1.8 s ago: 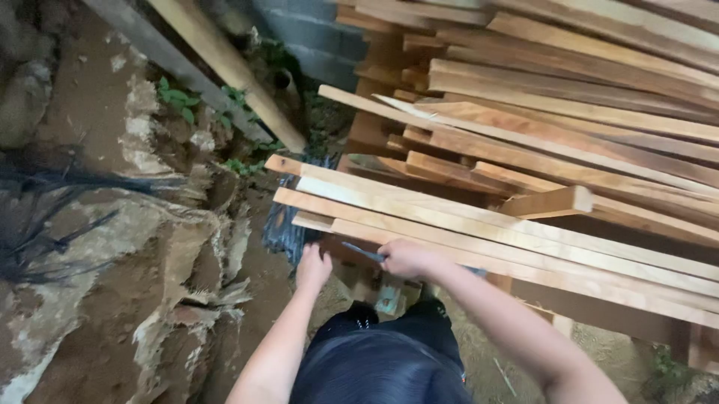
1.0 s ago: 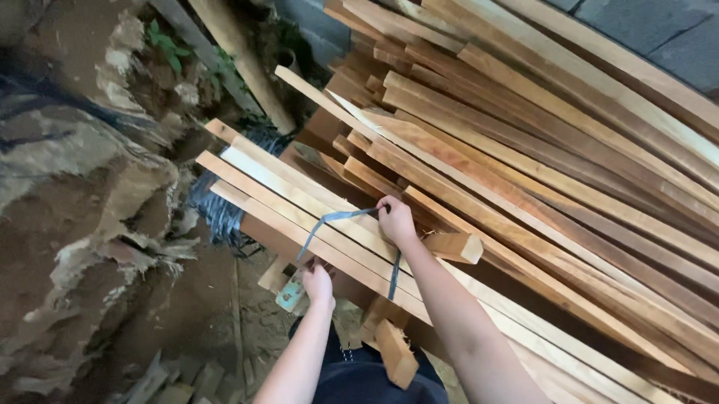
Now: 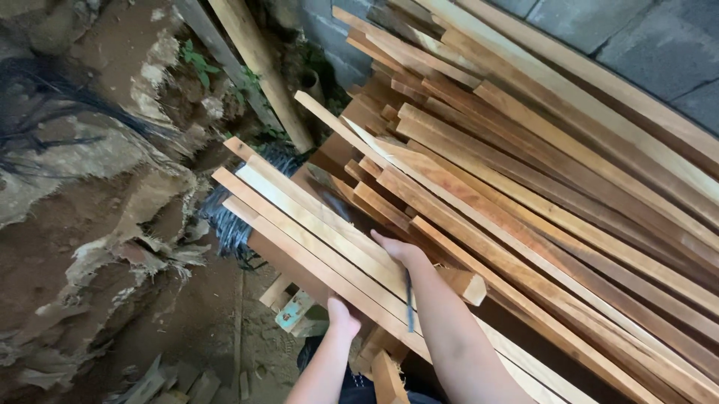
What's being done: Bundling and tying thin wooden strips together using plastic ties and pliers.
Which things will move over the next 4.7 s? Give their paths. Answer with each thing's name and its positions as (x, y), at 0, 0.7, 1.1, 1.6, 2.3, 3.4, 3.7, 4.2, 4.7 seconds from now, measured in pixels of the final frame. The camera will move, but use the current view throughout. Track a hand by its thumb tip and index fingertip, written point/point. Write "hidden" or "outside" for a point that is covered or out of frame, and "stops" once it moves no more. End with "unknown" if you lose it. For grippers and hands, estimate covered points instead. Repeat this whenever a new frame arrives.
dark plastic tie strip: (365, 230) hidden hidden (389, 281) (378, 295) (389, 273) (389, 258) (405, 247) (380, 286)
bundle of pale wooden strips: (494, 376) (483, 375) (496, 373) (510, 389) stops
left hand: (330, 280)/(332, 281) (319, 276)/(336, 275) (328, 288)/(349, 284) (358, 316)/(364, 322) (365, 330)/(379, 332) (394, 283)/(398, 277) (392, 272)/(401, 273) (407, 287)/(406, 271) (410, 260)/(399, 261)
right hand: (368, 226)/(382, 241) (383, 231)/(388, 242) (385, 242)/(386, 252) (398, 248)/(396, 246) (396, 261)/(393, 261) (392, 261)/(381, 267) (402, 256)/(389, 244) (400, 261)/(393, 257) (392, 275)/(393, 278)

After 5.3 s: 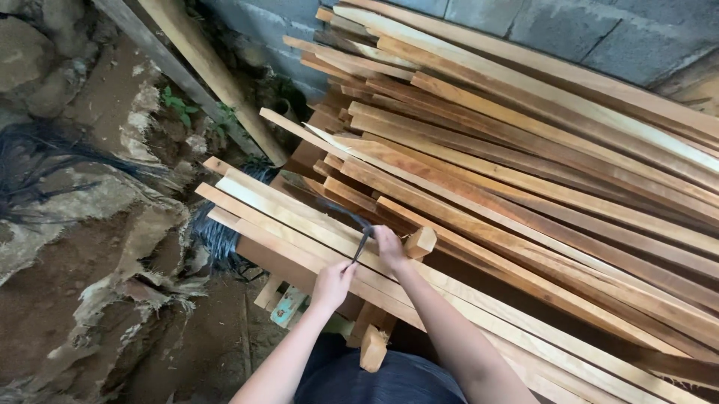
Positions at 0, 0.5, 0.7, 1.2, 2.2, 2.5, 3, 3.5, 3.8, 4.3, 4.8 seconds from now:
dark plastic tie strip: (362, 244) (375, 225) (365, 230) (359, 263) (366, 242) (363, 244) (357, 253) (356, 257) (356, 254) (368, 240) (366, 246)
left hand: (355, 266)/(356, 266) (353, 266)/(354, 269) (356, 259)/(356, 265) (380, 225)/(378, 228) (374, 241)/(373, 242) (371, 244)/(369, 242) (370, 248)/(367, 250) (364, 246)/(359, 246) (361, 243)/(359, 247) (362, 235)/(370, 241) (363, 253)/(364, 269)
right hand: (373, 230)/(369, 236) (381, 223)/(373, 226) (371, 237)/(364, 236) (371, 243)/(365, 242) (374, 235)/(367, 243) (370, 233)/(369, 235) (368, 248)/(364, 245) (367, 254)/(362, 243) (366, 246)/(361, 236) (374, 225)/(369, 229) (373, 226)/(376, 228)

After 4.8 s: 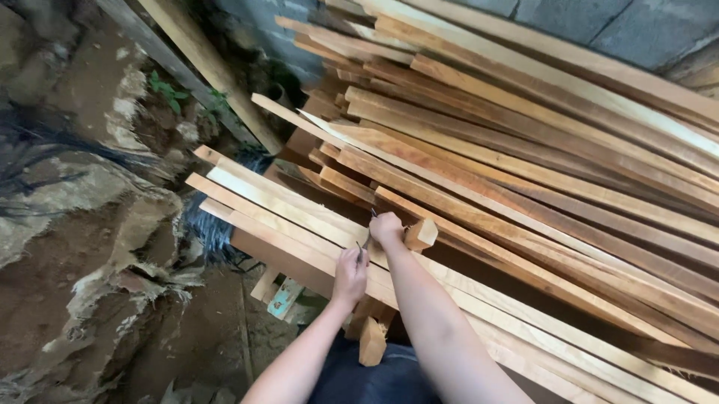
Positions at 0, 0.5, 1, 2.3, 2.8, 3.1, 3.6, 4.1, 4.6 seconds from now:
dark plastic tie strip: (366, 242) (362, 249) (365, 226) (358, 242) (361, 244) (364, 234) (356, 250) (366, 232) (369, 244)
left hand: (364, 252)/(365, 267) (359, 259)/(338, 241) (366, 228)/(369, 231) (368, 240)/(365, 256) (371, 241)/(368, 256) (360, 229)/(364, 251) (357, 251)/(348, 237) (368, 238)/(368, 244) (373, 246)/(369, 252)
right hand: (373, 220)/(375, 223) (374, 224)/(373, 228) (372, 222)/(368, 229) (363, 226)/(365, 232) (371, 230)/(364, 237) (374, 227)/(366, 234) (367, 225)/(359, 232) (370, 222)/(361, 238) (366, 234)/(370, 244)

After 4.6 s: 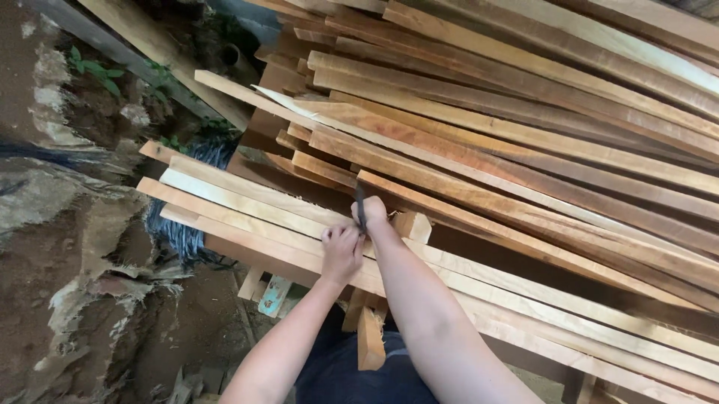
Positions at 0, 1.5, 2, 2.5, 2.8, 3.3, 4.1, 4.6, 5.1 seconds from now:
dark plastic tie strip: (363, 228) (354, 235) (353, 235) (352, 233) (350, 234) (349, 239) (351, 230) (359, 216) (358, 216)
left hand: (366, 236)/(363, 242) (343, 219)/(348, 217) (356, 217)/(356, 215) (357, 220)/(355, 221) (357, 215)/(353, 219) (358, 206)/(354, 213) (355, 203)/(351, 202) (364, 214)/(361, 216) (357, 219)/(355, 217)
right hand: (359, 214)/(364, 223) (359, 206)/(356, 210) (360, 210)/(361, 203) (363, 222)/(362, 223) (352, 226)/(361, 224) (358, 230)/(365, 232) (361, 196)/(356, 205) (363, 186)/(357, 194) (361, 190)/(358, 200)

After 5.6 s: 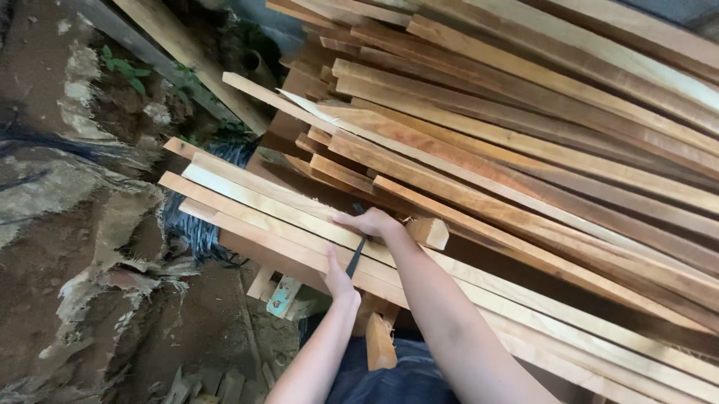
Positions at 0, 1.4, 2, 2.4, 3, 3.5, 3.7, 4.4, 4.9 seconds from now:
dark plastic tie strip: (362, 242) (364, 240) (370, 216) (372, 219) (373, 251) stops
bundle of pale wooden strips: (494, 307) (497, 311) (497, 311) (497, 311) (497, 311) (497, 306) (496, 310) (512, 312) (512, 312)
left hand: (335, 236)/(330, 256) (357, 247)/(357, 253) (373, 223)/(370, 223) (372, 224)/(368, 226) (333, 259)/(308, 269) (334, 248)/(344, 246) (334, 247)/(344, 247) (332, 249)/(288, 236) (267, 260)/(266, 249)
right hand: (331, 221)/(361, 226) (364, 221)/(367, 220) (371, 210)/(366, 213) (372, 206)/(368, 210) (339, 231)/(362, 235) (336, 225)/(361, 231) (336, 223)/(363, 230) (340, 225)/(339, 209) (266, 269)/(265, 262)

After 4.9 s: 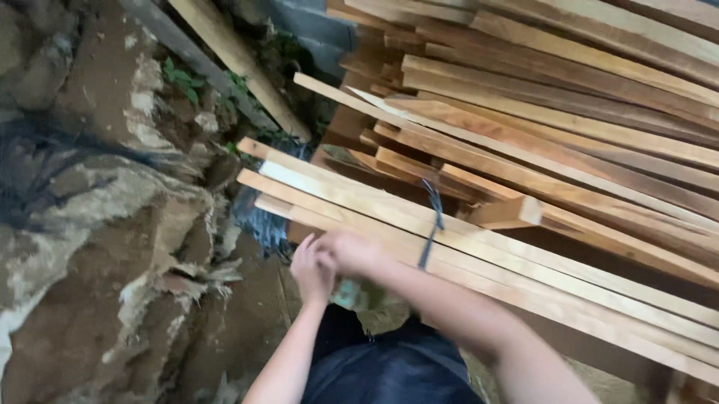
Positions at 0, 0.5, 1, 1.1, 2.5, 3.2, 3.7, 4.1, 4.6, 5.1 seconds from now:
dark plastic tie strip: hidden hidden hidden hidden (525, 303) (612, 353) (667, 393) outside (656, 390) (686, 403)
bundle of pale wooden strips: (567, 296) (567, 296) (567, 296) (567, 296) (567, 296) (567, 296) (567, 296) (567, 296) (540, 329) (578, 339)
left hand: (323, 250)/(322, 239) (293, 242)/(286, 235) (290, 242)/(284, 235) (290, 242)/(284, 236) (436, 286)/(425, 253) (536, 312)/(514, 275) (569, 385)/(607, 338) (593, 401)/(611, 342) (681, 379)/(640, 337) outside/(674, 363)
right hand: (326, 256)/(324, 250) (297, 237)/(308, 242) (306, 241)/(318, 253) (314, 249)/(324, 255) (533, 325)/(530, 319) (616, 362)/(612, 353) (672, 397)/(666, 391) outside (655, 401)/outside outside/(641, 402)

